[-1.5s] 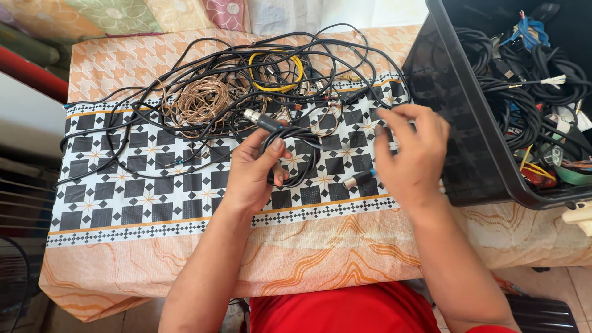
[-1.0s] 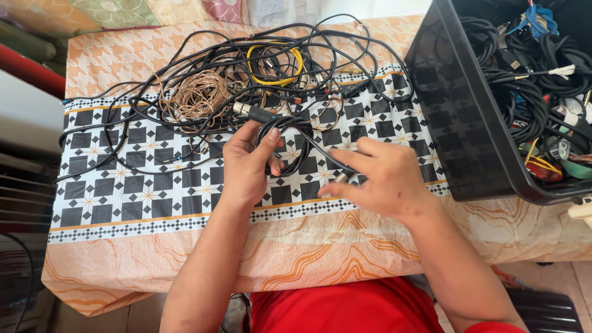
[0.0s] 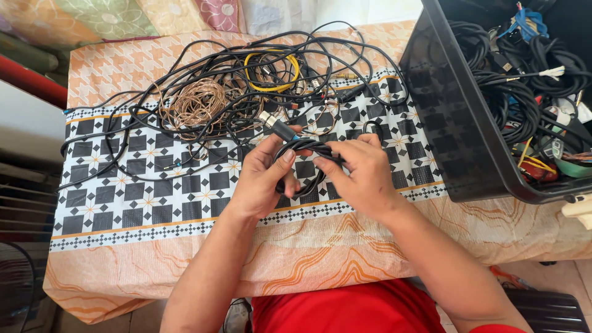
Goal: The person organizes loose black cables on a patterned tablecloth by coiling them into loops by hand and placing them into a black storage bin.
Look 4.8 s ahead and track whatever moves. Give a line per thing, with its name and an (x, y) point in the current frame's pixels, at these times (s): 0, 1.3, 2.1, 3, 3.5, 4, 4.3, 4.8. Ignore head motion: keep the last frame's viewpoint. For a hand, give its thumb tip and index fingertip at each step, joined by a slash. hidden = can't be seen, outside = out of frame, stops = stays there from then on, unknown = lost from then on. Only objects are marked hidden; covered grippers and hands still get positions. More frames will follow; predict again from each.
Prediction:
black XLR microphone cable: (303, 165) (307, 191) (306, 181) (261, 162) (250, 153) (270, 159) (303, 154) (311, 161)
left hand: (292, 155)/(297, 131) (312, 195)/(310, 185) (303, 171)/(308, 154) (260, 138)/(263, 162) (242, 130)/(250, 155) (246, 142)/(256, 156) (272, 142)/(284, 155) (294, 153)/(294, 155)
right hand: (317, 162)/(324, 146) (314, 184)/(319, 166) (327, 168)/(320, 158) (366, 134)/(359, 121) (354, 150)/(350, 145) (359, 157)/(357, 153) (357, 146)/(351, 119) (333, 155)/(314, 144)

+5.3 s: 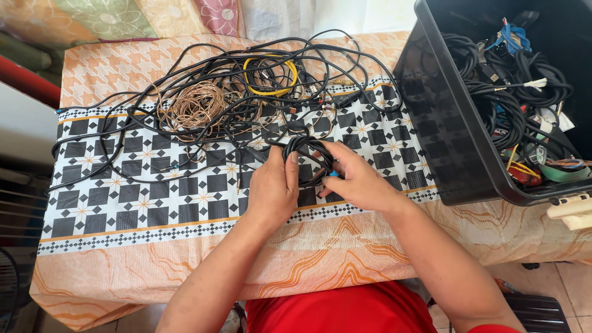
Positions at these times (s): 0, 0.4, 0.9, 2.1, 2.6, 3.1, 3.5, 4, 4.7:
black XLR microphone cable: (307, 161) (283, 149) (319, 179) (280, 143) (270, 142) (291, 143) (304, 146) (316, 164) (318, 190)
left hand: (295, 154)/(287, 156) (262, 136)/(262, 149) (307, 164)/(305, 170) (260, 139)/(264, 146) (240, 129)/(250, 140) (261, 134)/(267, 148) (282, 155)/(287, 154) (302, 185)/(307, 150) (317, 178)/(329, 151)
right hand: (317, 182)/(305, 146) (379, 162)/(357, 119) (340, 155)/(334, 121) (318, 183)/(326, 126) (315, 188)/(301, 165) (331, 167)/(321, 136) (348, 150)/(339, 140) (354, 144)/(342, 142) (329, 176)/(329, 172)

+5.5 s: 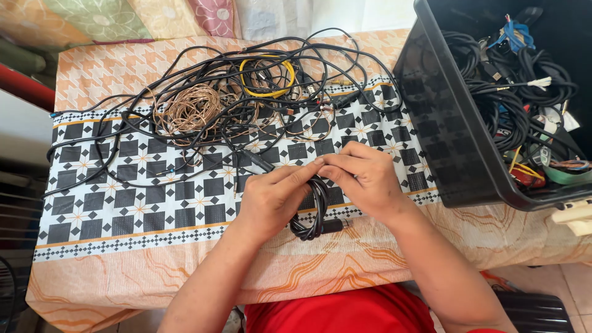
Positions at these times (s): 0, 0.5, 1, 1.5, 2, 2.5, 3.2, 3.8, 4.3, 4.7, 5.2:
black XLR microphone cable: (312, 205) (301, 193) (301, 194) (305, 201) (296, 191) (295, 176) (301, 174) (302, 180) (300, 182) (306, 178) (302, 182)
left hand: (307, 186)/(319, 159) (291, 171)/(303, 158) (293, 180)/(312, 151) (301, 184)/(318, 161) (291, 175)/(303, 159) (284, 157)/(285, 141) (296, 161)/(292, 154) (313, 171)/(306, 147) (304, 166)/(299, 146) (302, 163)/(297, 139) (294, 167)/(293, 146)
right hand: (323, 170)/(323, 158) (321, 162)/(322, 155) (324, 159)/(324, 150) (324, 157)/(330, 140) (327, 156)/(325, 153) (298, 189)/(307, 153) (302, 183)/(306, 165) (317, 179)/(321, 178) (322, 171)/(325, 181) (332, 160)/(326, 169) (321, 182)/(319, 185)

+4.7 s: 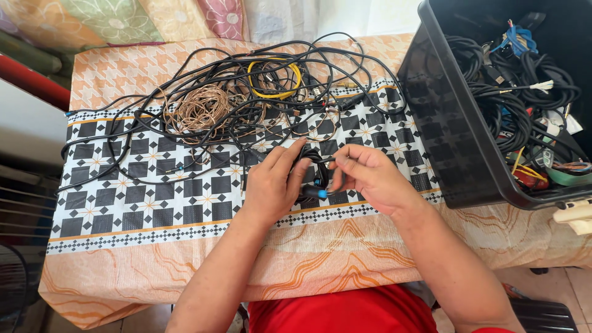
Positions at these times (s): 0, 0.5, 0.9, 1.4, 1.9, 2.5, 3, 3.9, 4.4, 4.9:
black XLR microphone cable: (312, 176) (308, 180) (314, 188) (316, 186) (314, 181) (315, 193) (314, 187) (318, 200) (311, 233) (317, 206)
left hand: (309, 161)/(304, 138) (300, 165)/(299, 145) (299, 171)/(312, 156) (308, 163)/(318, 154) (297, 159)/(309, 151) (318, 200)/(328, 166) (311, 166)/(323, 164) (308, 179)/(327, 177) (309, 205)/(327, 214) (305, 180)/(327, 163)
right hand: (337, 159)/(332, 168) (326, 180)/(324, 183) (312, 193)/(319, 161) (321, 181)/(321, 158) (326, 183)/(321, 158) (321, 189)/(316, 175) (322, 184)/(320, 171) (336, 178)/(326, 166) (337, 193)/(331, 187) (339, 177)/(334, 169)

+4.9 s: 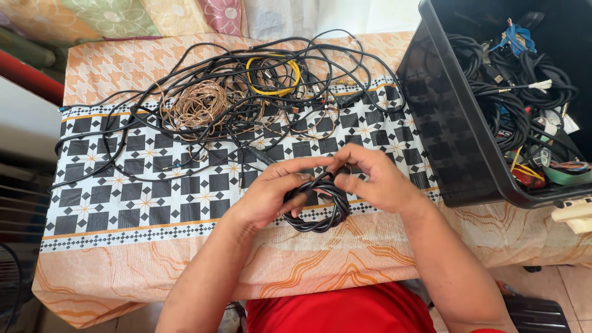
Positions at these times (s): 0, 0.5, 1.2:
black XLR microphone cable: (316, 204) (321, 200) (321, 186)
left hand: (305, 178)/(327, 161) (326, 197)/(332, 159) (321, 178)/(326, 151)
right hand: (339, 175)/(335, 168) (329, 215)/(328, 177) (329, 184)/(321, 141)

